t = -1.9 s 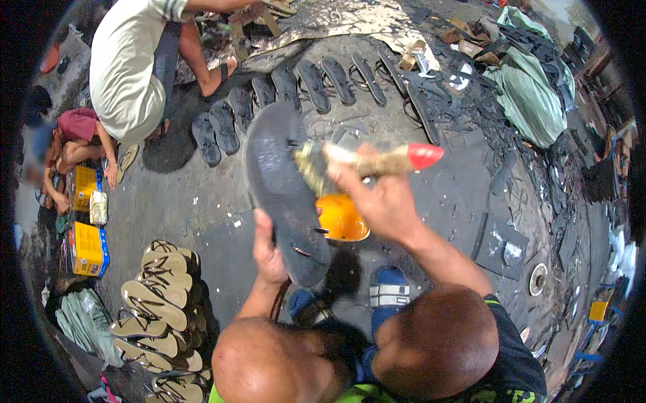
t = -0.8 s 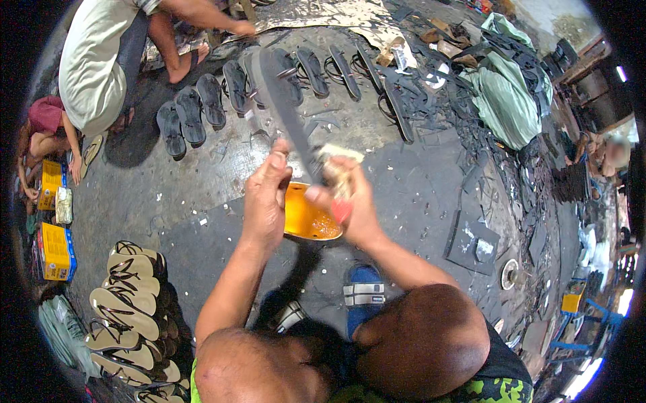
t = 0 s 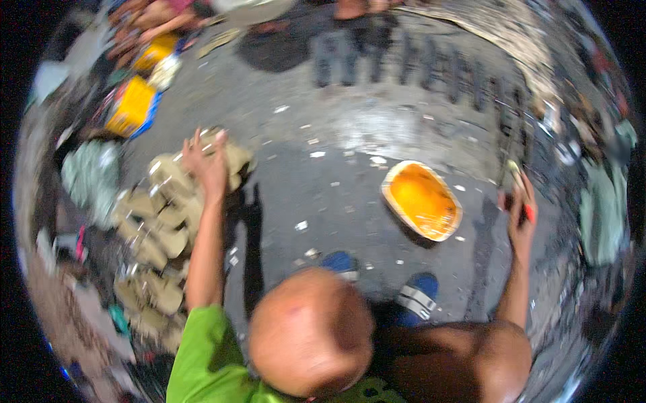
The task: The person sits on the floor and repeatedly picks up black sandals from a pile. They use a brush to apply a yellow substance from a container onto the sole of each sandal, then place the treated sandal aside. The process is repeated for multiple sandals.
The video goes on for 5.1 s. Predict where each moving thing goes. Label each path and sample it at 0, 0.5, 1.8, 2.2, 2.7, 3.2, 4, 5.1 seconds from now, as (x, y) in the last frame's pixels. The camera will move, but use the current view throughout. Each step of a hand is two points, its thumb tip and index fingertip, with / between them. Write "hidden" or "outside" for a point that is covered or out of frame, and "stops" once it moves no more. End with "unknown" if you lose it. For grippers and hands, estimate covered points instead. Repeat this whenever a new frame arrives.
wooden brush with red tip: (522, 191) (442, 199) (461, 237) (466, 181) (484, 213) (533, 177) (503, 207) (535, 251)
black-soled tan flip-flop: hidden (178, 177) (334, 172) (412, 115) (435, 132) (440, 171) (426, 182) (480, 138)
left hand: (228, 137)/(204, 130) (214, 179)/(177, 164) (335, 193)/(323, 170) (388, 105)/(422, 114) (397, 129)/(440, 128) (420, 193)/(437, 185) (404, 178)/(439, 179) (489, 136)/(475, 139)
right hand: (517, 191)/(515, 179) (448, 199)/(455, 191) (456, 243)/(462, 241) (453, 184)/(446, 173) (464, 206)/(470, 191) (508, 161)/(510, 153) (490, 194)/(491, 183) (534, 246)/(529, 240)

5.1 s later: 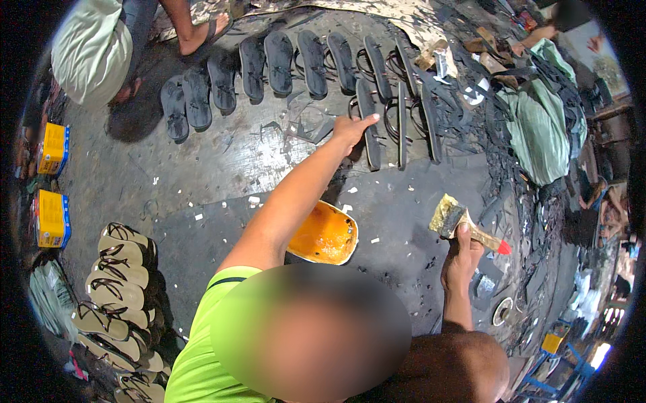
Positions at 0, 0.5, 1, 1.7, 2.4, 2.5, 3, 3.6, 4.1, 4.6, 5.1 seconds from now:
wooden brush with red tip: (467, 228) (330, 234) (378, 240) (349, 243) (374, 258) (384, 260) (348, 238) (358, 297) (437, 189) (391, 251) (341, 280)
black-soled tan flip-flop: (101, 322) (101, 322) (97, 318) (213, 262) (202, 225) (198, 221) (231, 185) (197, 209) (281, 235) (274, 229) (243, 184)
left hand: (376, 117)/(364, 125) (189, 195)/(185, 186) (126, 308)/(95, 311) (203, 272)/(198, 261) (219, 241)/(216, 225) (198, 224)/(213, 208) (208, 199)/(264, 173) (179, 228)/(238, 187) (254, 259)/(300, 221) (229, 237)/(305, 214) (213, 173)/(272, 160)
right hand: (464, 225)/(457, 217) (335, 231)/(336, 218) (361, 251)/(363, 245) (353, 254)/(358, 247) (372, 267)/(378, 260) (371, 268)/(374, 258) (316, 252)/(315, 232) (315, 304)/(316, 289) (362, 190)/(372, 175) (346, 261)/(351, 236) (315, 293)/(308, 274)

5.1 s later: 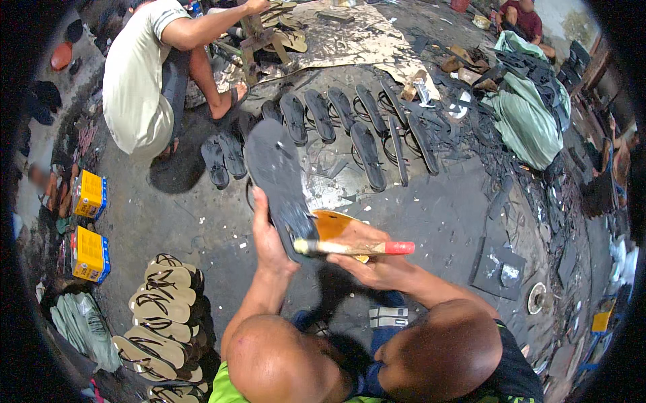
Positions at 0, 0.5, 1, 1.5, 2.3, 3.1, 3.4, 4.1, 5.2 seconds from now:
wooden brush with red tip: (353, 248) (445, 216) (356, 238) (394, 227) (395, 247) (374, 202) (358, 242) (397, 172) (366, 273)
black-soled tan flip-flop: (281, 187) (349, 161) (342, 162) stops
black-soled tan flip-flop: (145, 360) (145, 360) (145, 360) (135, 356) (274, 267) (284, 186) (274, 193) (324, 208) (278, 187)
left hand: (261, 185)/(297, 176) (348, 146)/(342, 160) (250, 200)/(250, 197) (160, 357)/(138, 369) (290, 284)/(269, 270) (271, 199)/(304, 187) (254, 198)/(289, 181) (308, 225)/(331, 217) (258, 175)/(287, 173)
right hand: (336, 261)/(329, 245) (431, 217)/(432, 213) (357, 236)/(361, 219) (382, 238)/(383, 233) (388, 255)/(394, 249) (349, 209)/(349, 201) (334, 258)/(331, 245) (361, 173)/(362, 169) (348, 277)/(344, 266)

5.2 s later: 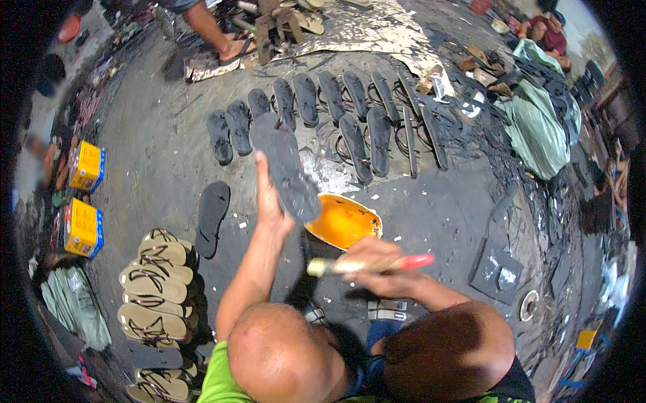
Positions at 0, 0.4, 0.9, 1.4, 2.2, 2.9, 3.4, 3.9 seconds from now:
wooden brush with red tip: (370, 265) (395, 218) (389, 212) (392, 234) (378, 192) (365, 254) (419, 176) (404, 176)
black-soled tan flip-flop: (285, 167) (323, 148) stops
black-soled tan flip-flop: (212, 219) (212, 219) (201, 220) (250, 224) (281, 166) (288, 165) (338, 177) (343, 203)
left hand: (261, 155)/(291, 154) (315, 136)/(313, 148) (206, 231)/(189, 232) (265, 259)/(246, 235) (258, 166)/(297, 156) (253, 176)/(294, 155) (311, 207)/(336, 195) (318, 217)/(342, 207)
right hand: (352, 268)/(348, 256) (374, 224)/(375, 215) (370, 221)/(370, 211) (385, 241)/(390, 236) (368, 203)/(359, 198) (345, 260)/(345, 246) (387, 161)/(394, 157) (369, 175)/(376, 166)

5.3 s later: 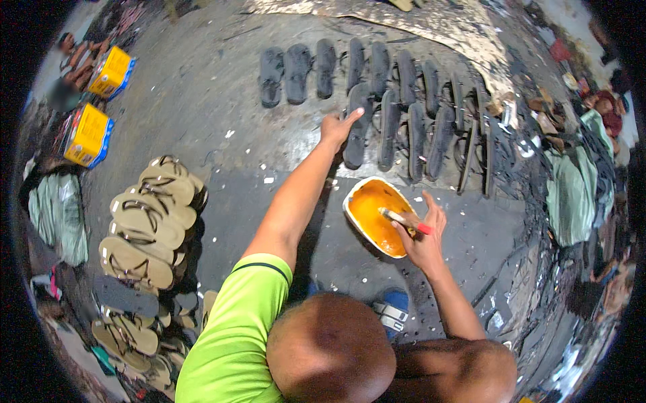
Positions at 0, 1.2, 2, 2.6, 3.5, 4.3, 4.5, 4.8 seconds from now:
wooden brush with red tip: (406, 221) (442, 256) (426, 255) (461, 229) (479, 237) (503, 222) (497, 225) (492, 230)
black-soled tan flip-flop: (209, 305) (262, 211) (244, 188) (416, 140) (431, 144) (413, 173) (416, 181) (424, 196)
left hand: (361, 111)/(341, 119) (274, 262)/(279, 232) (251, 186)/(243, 176) (365, 131)/(402, 125) (367, 182)/(396, 123) (373, 197)/(412, 190) (381, 192)/(413, 185) (378, 182)/(429, 189)
right hand: (403, 226)/(412, 213) (429, 257)/(432, 252) (416, 260)/(422, 254) (435, 216)/(430, 206) (444, 219)/(450, 214) (489, 197)/(489, 185) (461, 217)/(469, 197) (466, 222)/(479, 213)

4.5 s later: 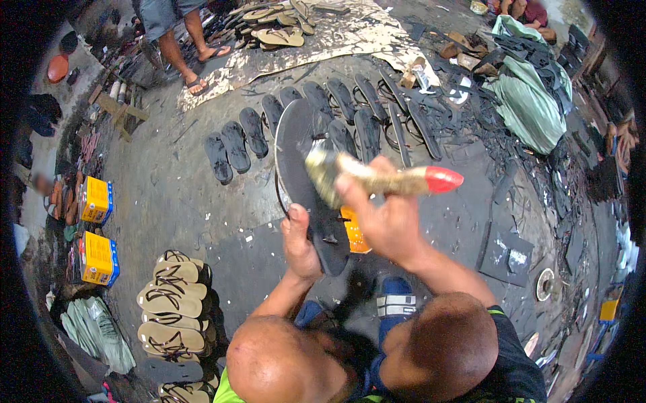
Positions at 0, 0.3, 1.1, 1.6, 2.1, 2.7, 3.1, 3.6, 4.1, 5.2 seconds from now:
wooden brush with red tip: (382, 179) (377, 186) (370, 250) (356, 221) (398, 222) (402, 222) (406, 218) (359, 195) (357, 251) (394, 154)
black-soled tan flip-flop: (309, 185) (315, 193) (259, 185) (268, 175) (271, 171) stops
black-soled tan flip-flop: (170, 301) (170, 301) (170, 301) (170, 301) (161, 299) (265, 257) (234, 219) (271, 172) (252, 183) (311, 204)
left hand: (287, 206)/(324, 189) (278, 201)/(329, 185) (246, 175)/(273, 172) (264, 171)/(254, 180) (198, 295)/(170, 306) (290, 290)/(267, 268) (241, 221)/(253, 214) (260, 186)/(297, 172) (234, 195)/(272, 166) (277, 213)/(324, 196)
right hand: (338, 191)/(341, 174) (348, 193)/(352, 180) (351, 262)/(347, 253) (358, 222)/(361, 211) (386, 233)/(388, 229) (388, 235)/(391, 227) (387, 230)/(387, 225) (332, 206)/(333, 195) (331, 260)/(327, 250) (361, 166)/(363, 156)

